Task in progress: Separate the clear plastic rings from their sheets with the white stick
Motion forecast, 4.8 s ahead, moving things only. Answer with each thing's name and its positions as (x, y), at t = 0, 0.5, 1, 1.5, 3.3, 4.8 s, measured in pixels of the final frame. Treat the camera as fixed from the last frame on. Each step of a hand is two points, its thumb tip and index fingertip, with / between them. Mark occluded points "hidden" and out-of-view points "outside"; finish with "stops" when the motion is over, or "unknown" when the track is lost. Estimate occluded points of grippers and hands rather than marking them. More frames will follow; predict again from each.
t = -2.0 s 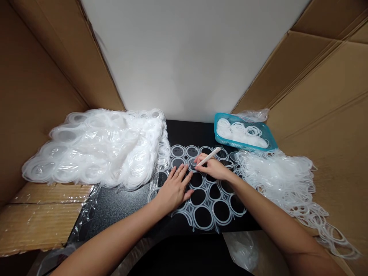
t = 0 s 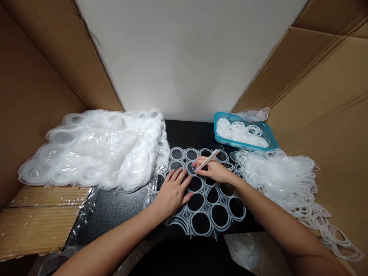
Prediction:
white stick: (207, 160) (198, 185) (214, 156) (240, 153) hidden (200, 151)
left hand: (193, 193)/(193, 177) (192, 193)/(193, 175) (191, 194)/(194, 177) (191, 194)/(194, 177) (187, 183)/(186, 154) (189, 175)/(190, 163)
right hand: (196, 171)/(196, 171) (195, 176)/(189, 176) (203, 155)/(203, 160) (219, 152)/(219, 157) unknown

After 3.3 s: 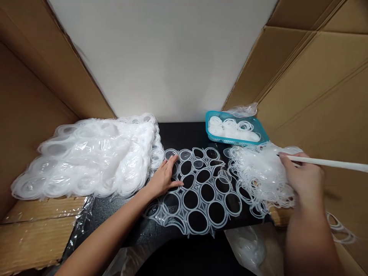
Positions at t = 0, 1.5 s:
left hand: (183, 184)/(179, 155) (184, 176)/(185, 164)

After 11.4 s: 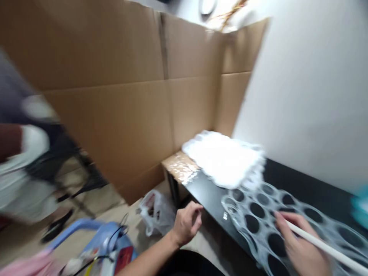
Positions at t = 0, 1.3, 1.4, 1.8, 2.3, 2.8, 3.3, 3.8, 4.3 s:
white stick: (325, 247) outside outside outside outside outside hidden outside (309, 215)
sheet of clear plastic rings: (282, 226) (295, 236) (293, 234) (297, 233) (291, 228) (296, 231) (302, 244) (294, 239) (297, 240)
left hand: (198, 216)/(203, 210) (302, 194)/(308, 191) (302, 192)/(302, 192) (302, 200)/(304, 204) (331, 275)/(358, 260) outside outside (270, 224)/(277, 216) (270, 226)/(278, 219)
right hand: (279, 214)/(278, 216) outside outside (324, 190)/(333, 198) outside outside outside (320, 217)/(318, 223) (283, 213)/(288, 218)

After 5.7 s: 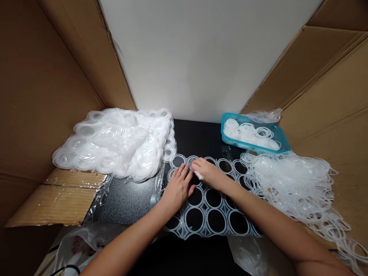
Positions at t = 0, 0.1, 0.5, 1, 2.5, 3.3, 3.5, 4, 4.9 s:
white stick: (198, 174) (200, 172) (210, 159) (211, 158) (214, 164) (217, 162) (218, 159) (336, 175) (192, 169)
left hand: (193, 184)/(193, 171) (193, 184)/(194, 172) (189, 199)/(193, 183) (202, 188)/(199, 171) (199, 190)/(201, 175) (198, 190)/(200, 177) (199, 190)/(201, 176) (199, 190)/(201, 175) (177, 199)/(179, 188)
right hand: (193, 171)/(192, 173) (196, 164)/(195, 168) (200, 164)/(202, 168) (199, 167)/(198, 168) (201, 171)/(201, 173) (203, 161)/(199, 162) (205, 155)/(201, 158) (288, 161)/(290, 167) (179, 182)/(181, 185)

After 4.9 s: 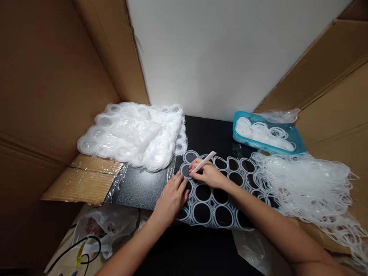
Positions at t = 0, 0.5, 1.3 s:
white stick: (203, 163) (198, 173) (200, 154)
left hand: (186, 189)/(189, 180) (185, 189)/(189, 179) (192, 178)/(192, 167)
right hand: (189, 174)/(191, 176) (187, 179)/(188, 182) (189, 161)/(189, 163)

